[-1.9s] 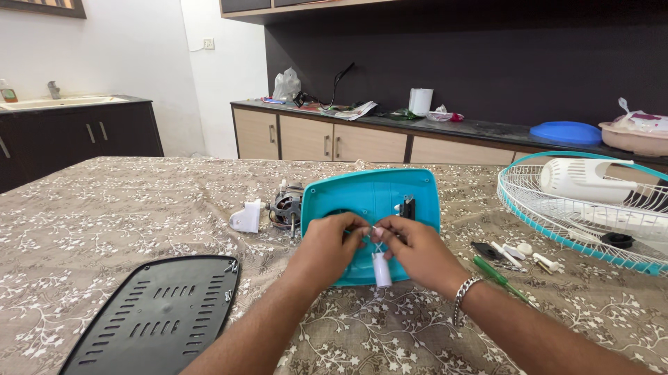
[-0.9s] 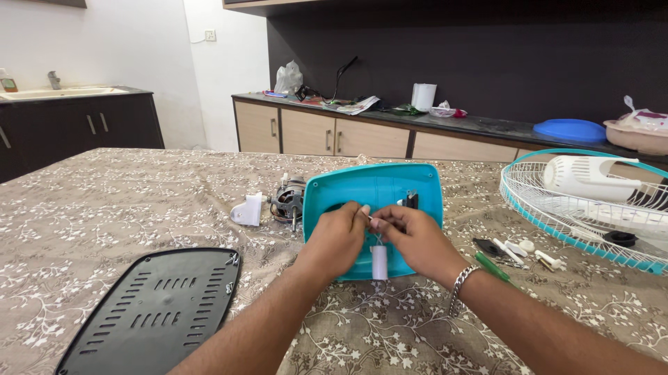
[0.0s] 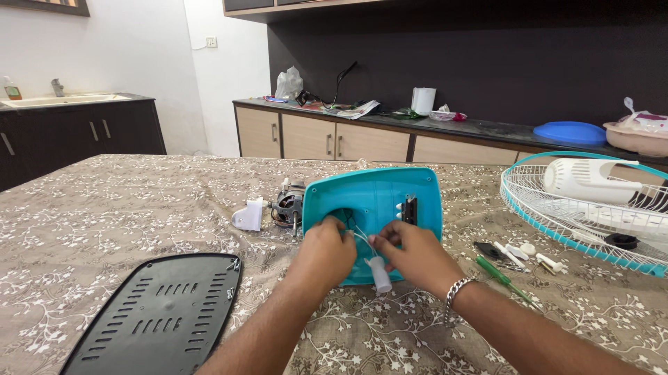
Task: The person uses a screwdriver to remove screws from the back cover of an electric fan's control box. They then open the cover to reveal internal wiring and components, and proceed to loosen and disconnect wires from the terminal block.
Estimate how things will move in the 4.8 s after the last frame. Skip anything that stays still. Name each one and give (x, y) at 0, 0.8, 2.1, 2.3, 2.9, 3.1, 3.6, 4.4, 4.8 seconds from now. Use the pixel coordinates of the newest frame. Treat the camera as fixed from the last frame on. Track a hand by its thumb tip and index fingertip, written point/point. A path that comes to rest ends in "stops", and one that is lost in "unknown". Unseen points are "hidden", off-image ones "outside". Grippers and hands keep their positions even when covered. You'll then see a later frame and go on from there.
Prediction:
white cylindrical capacitor with wires: (380, 274) (372, 275) (392, 259) (390, 256) (436, 268) (441, 287) (442, 308) (453, 309) (451, 307)
left hand: (348, 231)/(339, 224) (348, 240)/(353, 231) (353, 226)/(354, 224) (346, 227)/(347, 224) (386, 233)/(383, 221) (398, 242)/(400, 220) (405, 267)/(412, 247) (377, 248)/(380, 248) (401, 268)/(400, 249)
right hand: (370, 238)/(380, 243) (363, 244)/(371, 243) (377, 226)/(375, 226) (380, 221)/(380, 224) (418, 215)/(413, 224) (416, 232)/(409, 242) (419, 256)/(411, 267) (420, 261)/(413, 263) (422, 262)/(410, 265)

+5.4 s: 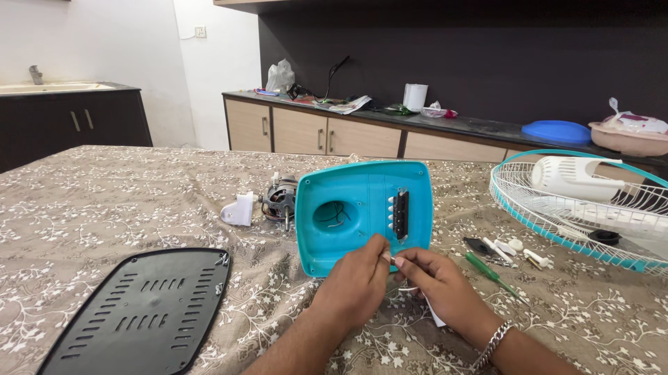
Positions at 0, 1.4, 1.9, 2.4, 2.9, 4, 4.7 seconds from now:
white cylindrical capacitor with wires: (436, 311) hidden (445, 297) (447, 295) (448, 293) (451, 300) (453, 304)
left hand: (385, 255)/(383, 257) (384, 244)/(383, 250) (386, 253)/(385, 241) (390, 246)/(388, 253) (385, 255)/(387, 247) (386, 264)/(389, 259) (387, 265)/(391, 251)
right hand: (402, 264)/(391, 268) (396, 254)/(395, 252) (405, 248)/(399, 258) (401, 251)/(397, 247) (405, 251)/(397, 263) (411, 253)/(404, 265) (409, 259)/(401, 272)

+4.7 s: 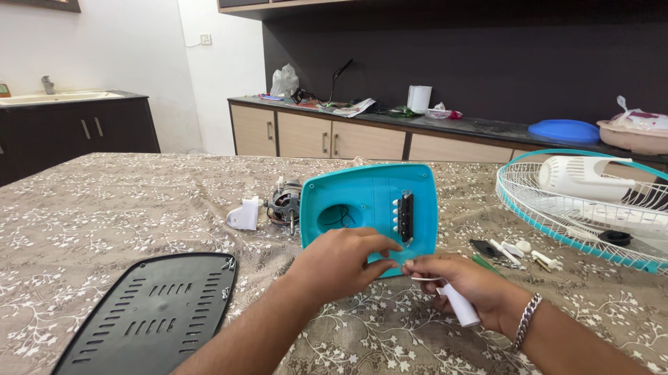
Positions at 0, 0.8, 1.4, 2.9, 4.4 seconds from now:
white cylindrical capacitor with wires: (460, 305) (460, 299) (461, 302) (433, 305) (447, 310)
left hand: (392, 266)/(396, 253) (387, 269)/(396, 242) (393, 269)/(393, 266) (388, 255)/(392, 251) (390, 258)/(392, 253)

